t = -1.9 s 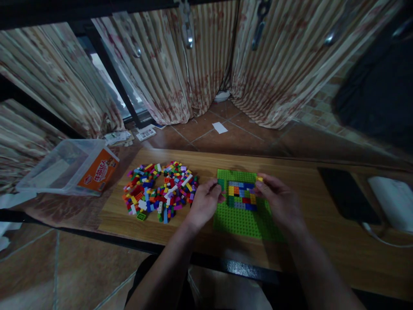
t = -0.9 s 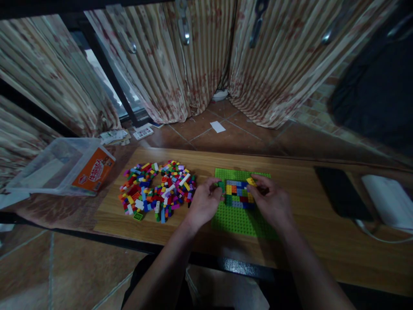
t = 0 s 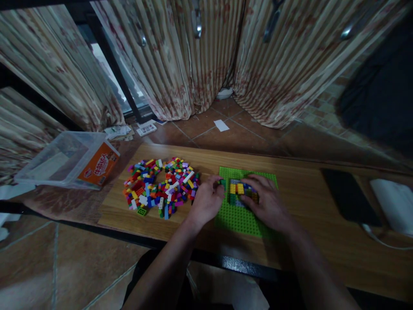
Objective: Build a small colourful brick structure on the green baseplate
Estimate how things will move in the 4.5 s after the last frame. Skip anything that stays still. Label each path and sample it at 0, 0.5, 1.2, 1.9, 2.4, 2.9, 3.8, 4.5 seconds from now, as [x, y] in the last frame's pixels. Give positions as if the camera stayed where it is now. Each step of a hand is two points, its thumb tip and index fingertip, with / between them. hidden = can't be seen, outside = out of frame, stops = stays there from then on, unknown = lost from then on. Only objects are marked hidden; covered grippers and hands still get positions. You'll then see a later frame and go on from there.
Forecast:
yellow brick: [240, 188] [236, 182] stops
left hand: [221, 186]/[225, 180] [219, 186]/[226, 182] [229, 197]/[234, 191] [233, 201]/[233, 191] [233, 202]/[233, 199] [228, 197]/[229, 184] [229, 199]/[233, 185] [225, 190]/[228, 178]
right hand: [242, 195]/[241, 182] [237, 188]/[235, 179] [236, 188]/[234, 180] [236, 188]/[233, 181] [235, 187]/[234, 181] [238, 187]/[234, 179] [237, 184]/[233, 180] [245, 180]/[242, 174]

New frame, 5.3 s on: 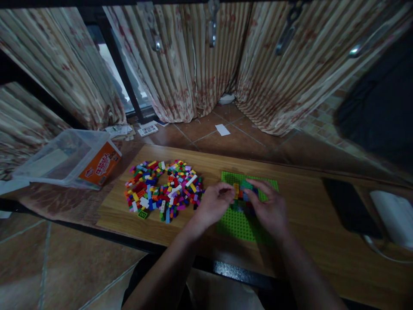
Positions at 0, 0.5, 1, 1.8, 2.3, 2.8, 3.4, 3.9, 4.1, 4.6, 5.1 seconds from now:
dark green brick: [233, 191] [244, 186] [241, 186] [240, 187] [244, 186] stops
left hand: [235, 192]/[236, 194] [235, 197]/[234, 182] [236, 200]/[239, 184] [237, 200]/[238, 186] [237, 200]/[238, 186] [238, 201]/[238, 186] [238, 201]/[238, 186] [239, 201]/[239, 186] [238, 202]/[238, 184] [231, 194]/[228, 175] [222, 185]/[225, 174]
right hand: [247, 190]/[244, 183] [248, 189]/[243, 184] [246, 189]/[239, 183] [246, 189]/[239, 183] [251, 185]/[244, 179] [251, 185]/[244, 184] [251, 186]/[244, 185] [251, 187]/[243, 185] [252, 186]/[244, 183] [243, 192]/[238, 183] [227, 207]/[235, 184]

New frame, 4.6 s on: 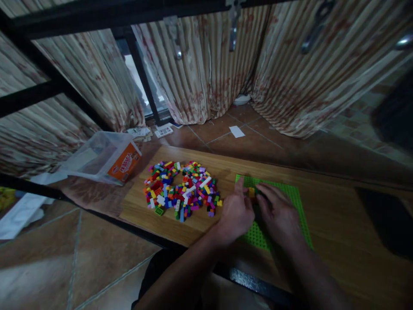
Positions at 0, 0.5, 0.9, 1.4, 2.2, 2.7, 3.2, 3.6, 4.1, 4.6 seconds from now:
lime green brick: hidden hidden hidden hidden [246, 190] [255, 199] [251, 199] [255, 199] [283, 194] [277, 193]
small blue brick: hidden hidden hidden hidden [240, 186] hidden hidden hidden [229, 191] [231, 195]
left hand: [247, 198]/[243, 178] [237, 188]/[240, 177] [214, 177]/[217, 168] [175, 173]/[180, 161] [249, 192]/[246, 186] [259, 194]/[255, 203] [252, 189]/[249, 203] [259, 195]/[251, 205] [232, 194]/[235, 195] [230, 195]/[234, 198]
right hand: [260, 197]/[255, 187] [242, 211]/[250, 187] [240, 211]/[252, 187] [240, 209]/[251, 186] [248, 203]/[255, 187] [252, 203]/[250, 191] [251, 206]/[246, 191] [254, 205]/[249, 196] [281, 196]/[281, 186] [280, 196]/[273, 188]

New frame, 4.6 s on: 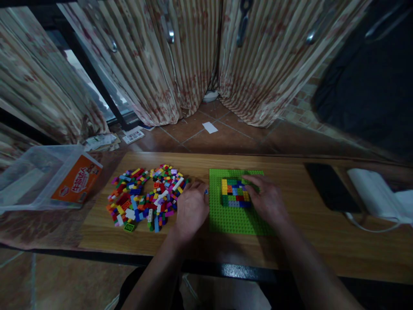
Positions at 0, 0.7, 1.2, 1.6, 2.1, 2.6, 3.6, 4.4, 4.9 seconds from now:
white brick: hidden hidden hidden hidden hidden hidden hidden [178, 173] [207, 184]
left hand: [204, 193]/[208, 195] [205, 191]/[208, 190] [203, 192]/[206, 188] [204, 193]/[206, 189] [205, 192]/[207, 190] [206, 191]/[209, 191] [193, 188]/[194, 182] [179, 176]/[185, 178] [212, 183]/[210, 184]
right hand: [247, 184]/[241, 178] [244, 186]/[238, 172] [246, 176]/[241, 175] [241, 178]/[237, 181] [240, 179]/[238, 182] [241, 179]/[238, 180] [253, 177]/[249, 176] [255, 177]/[252, 175] [218, 197]/[217, 194]

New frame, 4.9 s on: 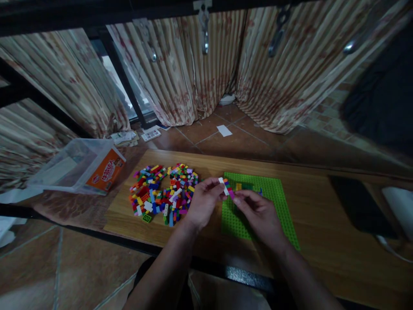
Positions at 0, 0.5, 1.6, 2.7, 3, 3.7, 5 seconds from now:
small magenta brick: [232, 194] [235, 197] [263, 190] [261, 188] [262, 188] hidden [263, 192]
white brick: [223, 185] [226, 188] [225, 188] [224, 189] [228, 190] [239, 200] [238, 198]
left hand: [229, 185]/[226, 186] [239, 191]/[232, 192] [237, 192]/[230, 191] [233, 191]/[230, 192] [236, 194]/[234, 195] [245, 202]/[245, 194] [242, 199]/[238, 196]
right hand: [234, 199]/[232, 197] [234, 201]/[232, 203] [263, 189]/[261, 186] [263, 188]/[259, 187] [264, 188]/[260, 186] [241, 197]/[240, 196] [238, 202]/[239, 203]

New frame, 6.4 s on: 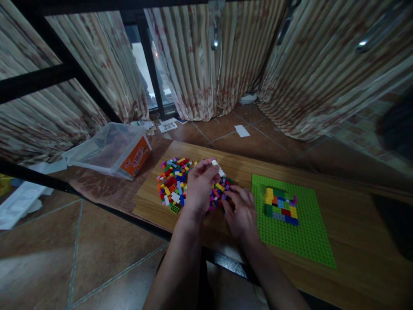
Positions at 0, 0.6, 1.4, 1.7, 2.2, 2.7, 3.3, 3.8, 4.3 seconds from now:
white brick: [218, 168] [251, 186] [268, 206] [268, 207] [267, 207] [267, 207] [266, 205] [268, 205] [279, 207]
small purple brick: hidden [302, 197] [276, 197] [276, 197] [277, 196] [277, 196] hidden hidden hidden
left hand: [222, 166]/[218, 163] [255, 186]/[252, 180] [266, 212]/[268, 197] [267, 211]/[269, 199] [267, 211]/[269, 200] [267, 211]/[269, 199] [267, 210]/[270, 199] [267, 204]/[271, 197] [278, 207]/[279, 207]
right hand: [225, 199]/[222, 192] [300, 200]/[297, 194] [279, 199]/[274, 195] [279, 198]/[275, 197] [284, 196]/[280, 193] [284, 199]/[274, 195] [287, 212]/[273, 195] [294, 208]/[278, 194] [288, 213]/[279, 209]

